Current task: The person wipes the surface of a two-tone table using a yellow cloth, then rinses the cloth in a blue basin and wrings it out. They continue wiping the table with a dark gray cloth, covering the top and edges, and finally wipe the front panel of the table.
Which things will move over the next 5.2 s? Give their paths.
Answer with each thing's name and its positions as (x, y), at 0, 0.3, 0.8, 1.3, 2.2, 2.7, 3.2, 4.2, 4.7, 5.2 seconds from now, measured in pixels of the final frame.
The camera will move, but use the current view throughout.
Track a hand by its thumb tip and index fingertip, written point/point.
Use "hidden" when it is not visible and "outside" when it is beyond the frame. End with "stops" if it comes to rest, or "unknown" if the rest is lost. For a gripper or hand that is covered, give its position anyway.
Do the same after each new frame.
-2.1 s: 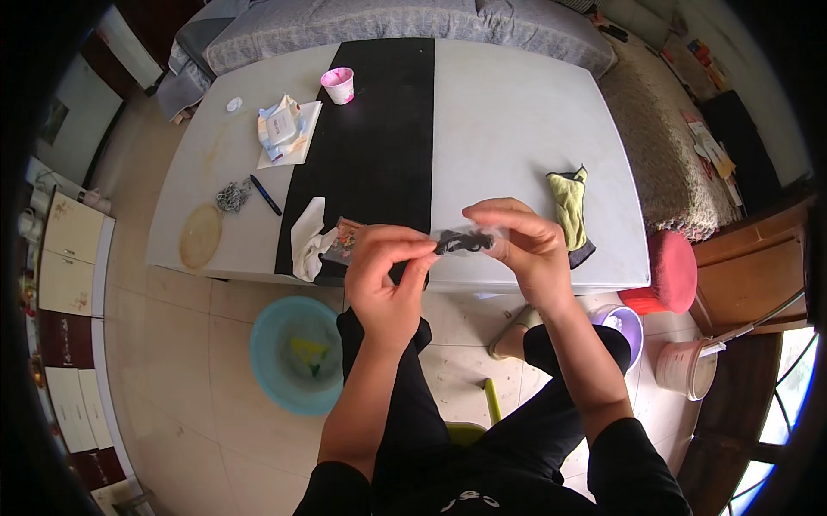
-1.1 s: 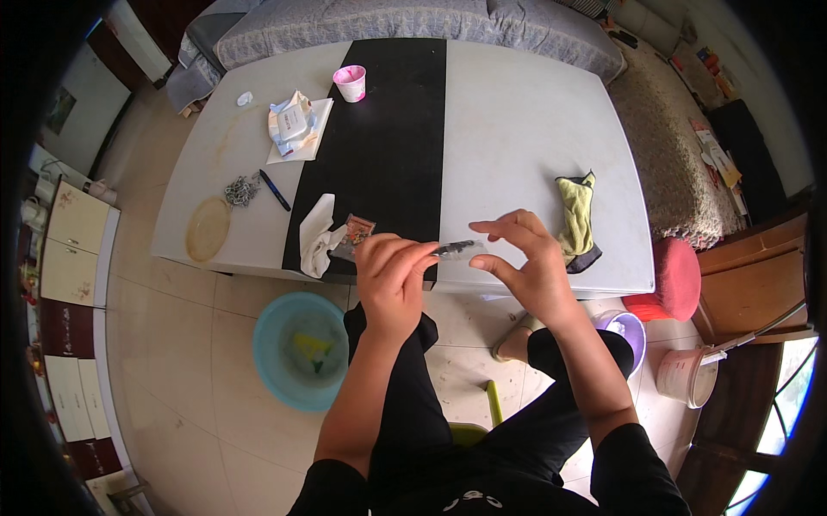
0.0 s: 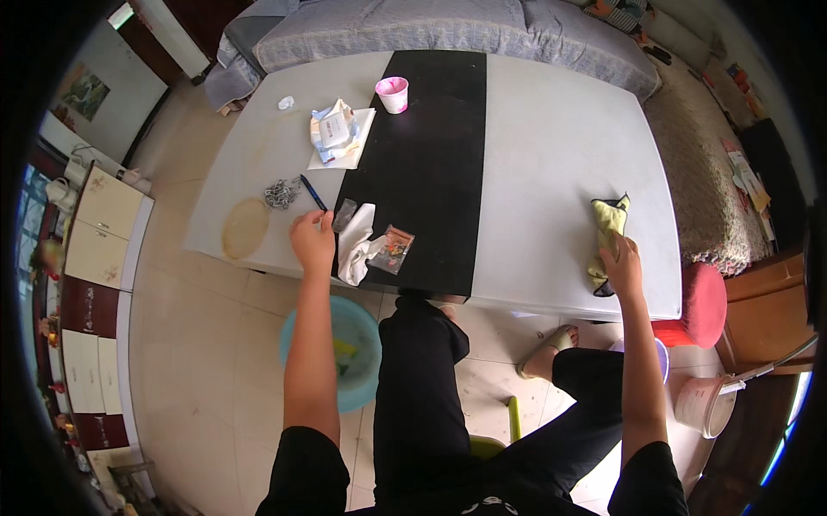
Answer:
crumpled white tissue: (357, 244) (359, 244) (276, 207) (258, 202) (253, 219) stops
yellow cloth with dark gray back: (609, 237) (608, 222) (606, 220) (603, 216) (606, 218) (596, 227) (480, 210) (487, 219) (485, 160) (594, 249)
left hand: (329, 212)/(318, 214) (357, 261)/(349, 236) (263, 222)/(268, 209) (257, 211)/(250, 203) (406, 253)/(394, 221) (230, 226)/(222, 229) (347, 187)/(337, 175) (387, 182)/(386, 177) (354, 203)/(354, 198) (336, 432)/(334, 433)
right hand: (604, 251)/(614, 234) (595, 239)/(603, 228) (596, 244)/(602, 224) (598, 244)/(604, 226) (595, 243)/(601, 225) (596, 225)/(607, 206) (468, 231)/(461, 204) (496, 267)/(472, 239) (486, 152)/(478, 152) (583, 270)/(579, 234)

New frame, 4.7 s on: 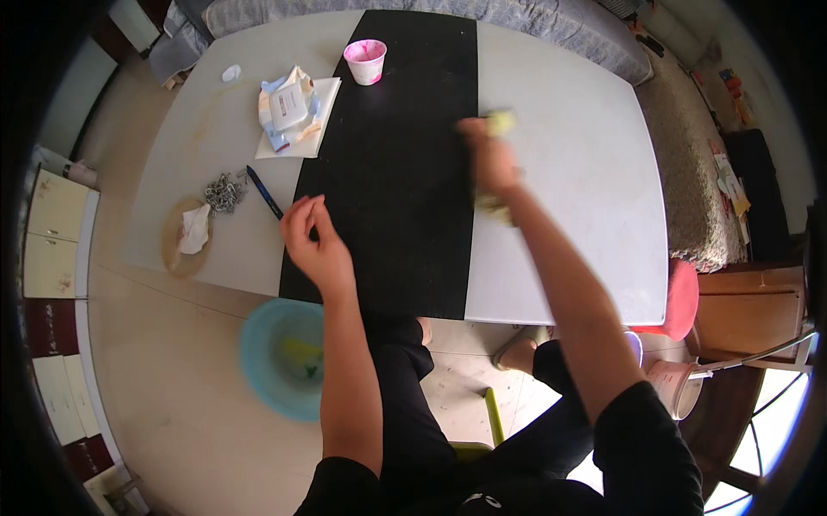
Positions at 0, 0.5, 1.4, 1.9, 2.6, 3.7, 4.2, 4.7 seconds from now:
yellow cloth with dark gray back: (495, 161) (576, 257) (581, 288) (498, 275) (526, 179) (613, 245) (632, 296) (641, 295)
left hand: (318, 205)/(317, 198) (315, 442)/(314, 443) (357, 431)/(359, 436) (263, 371)/(267, 378) (482, 185)/(486, 185) (493, 184)/(495, 187) (479, 183)/(482, 186) (492, 184)/(494, 187)
right hand: (477, 138)/(465, 136) (572, 272)/(573, 236) (568, 318)/(564, 292) (446, 281)/(436, 259) (505, 183)/(500, 165) (609, 246)/(619, 229) (634, 298)/(640, 277) (641, 299)/(650, 282)

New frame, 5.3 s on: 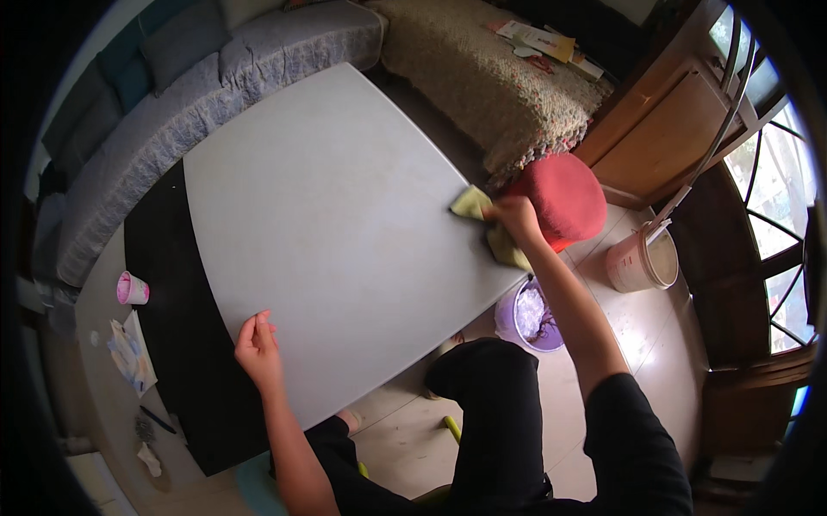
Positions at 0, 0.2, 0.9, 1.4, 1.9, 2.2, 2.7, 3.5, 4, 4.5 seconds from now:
yellow cloth with dark gray back: (492, 226) (490, 218) (506, 245) (449, 209) (410, 198) (415, 175) (405, 186) (403, 155) (255, 190) (235, 152)
left hand: (260, 314)/(267, 311) (257, 313)/(265, 309) (247, 319)/(254, 314) (262, 315)/(270, 313) (272, 316)/(281, 314) (276, 311)/(287, 310) (272, 315)/(281, 313) (273, 326)/(281, 324) (272, 330)/(280, 330) (256, 360)/(257, 355)
right hand: (485, 214)/(491, 213) (488, 211)/(497, 213) (497, 242)/(505, 231) (429, 219)/(426, 192) (397, 225)/(388, 204) (386, 186)/(375, 166) (388, 198)/(373, 176) (372, 168)/(370, 145) (262, 199)/(252, 184) (225, 170)/(223, 171)

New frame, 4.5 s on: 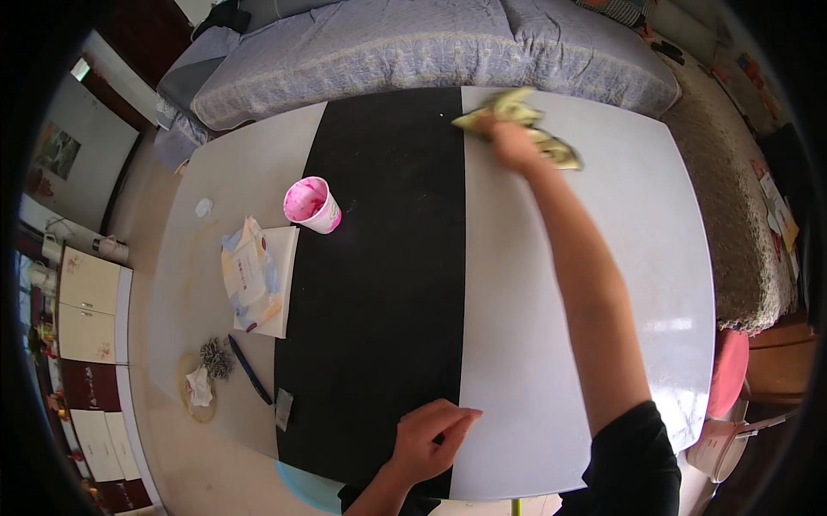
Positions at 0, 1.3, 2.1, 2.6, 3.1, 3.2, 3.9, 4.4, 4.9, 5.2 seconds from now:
yellow cloth with dark gray back: (519, 129) (480, 153) (489, 184) (441, 426) (578, 396) (442, 405) (621, 412) (598, 409) (649, 426) (583, 421)
left hand: (466, 417)/(472, 413) (451, 399)/(456, 397) (386, 392)/(392, 386) (320, 388)/(334, 378) (285, 411)/(297, 400) (291, 409)/(304, 398) (286, 406)/(297, 392) (338, 403)/(349, 387) (374, 400)/(385, 383) (381, 393)/(392, 376)
right hand: (498, 140)/(490, 137) (452, 169)/(450, 159) (451, 199)/(466, 161) (419, 450)/(418, 408) (524, 392)/(558, 363) (400, 415)/(424, 381) (597, 409)/(625, 389) (588, 425)/(601, 399) (629, 424)/(657, 413) (582, 438)/(598, 419)

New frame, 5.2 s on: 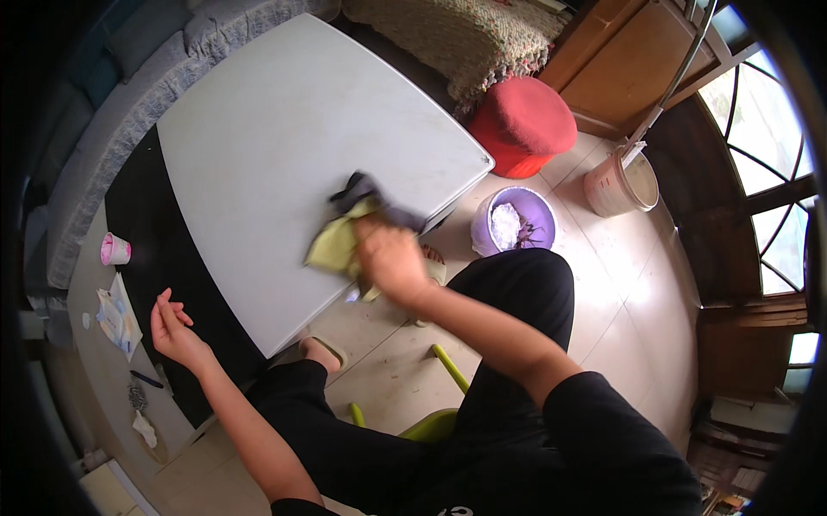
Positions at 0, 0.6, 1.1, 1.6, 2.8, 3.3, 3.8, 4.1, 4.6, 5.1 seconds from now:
yellow cloth with dark gray back: (358, 235) (480, 216) (482, 161) (447, 114) (297, 35) (230, 73) (142, 185) (183, 165) (176, 151) (173, 154)
left hand: (162, 297)/(167, 286) (154, 289)/(160, 278) (168, 278)/(175, 270) (190, 274)/(197, 268) (207, 270)/(193, 256) (221, 267)/(206, 254) (221, 267)/(205, 250) (209, 288)/(194, 271) (216, 321)/(198, 299) (214, 323)/(198, 301)
right hand: (372, 248)/(373, 225) (503, 194)/(493, 191) (481, 158)/(490, 154) (434, 127)/(429, 113) (289, 38)/(295, 27) (219, 81)/(224, 63) (155, 189)/(140, 188) (196, 154)/(182, 144) (175, 170)/(170, 167) (176, 168)/(168, 163)

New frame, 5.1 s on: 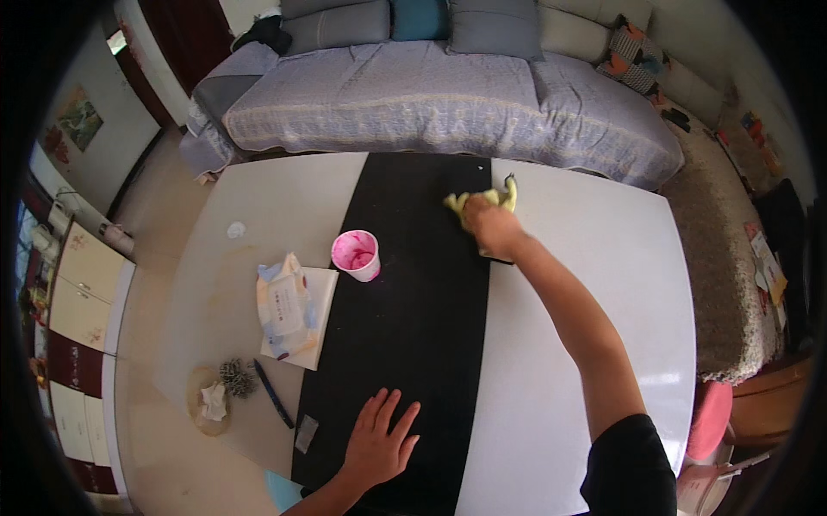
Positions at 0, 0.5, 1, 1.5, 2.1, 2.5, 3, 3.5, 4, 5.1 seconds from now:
yellow cloth with dark gray back: (486, 209) (515, 172) (490, 434) (516, 446) (603, 461) (624, 454) (659, 442) (667, 433) (624, 431) (668, 440)
left hand: (417, 439)/(418, 408) (420, 441)/(423, 410) (413, 426)/(416, 398) (408, 412)/(413, 387) (407, 433)/(416, 412) (398, 487)/(399, 467) (399, 487)/(401, 467) (401, 489)/(399, 466) (394, 490)/(395, 467) (383, 494)/(399, 474)
right hand: (478, 226)/(473, 210) (495, 175)/(498, 170) (485, 450)/(468, 429) (521, 462)/(520, 439) (598, 476)/(610, 453) (621, 472)/(635, 452) (656, 454)/(668, 442) (660, 442)/(671, 428) (617, 447)/(628, 426) (670, 446)/(667, 442)

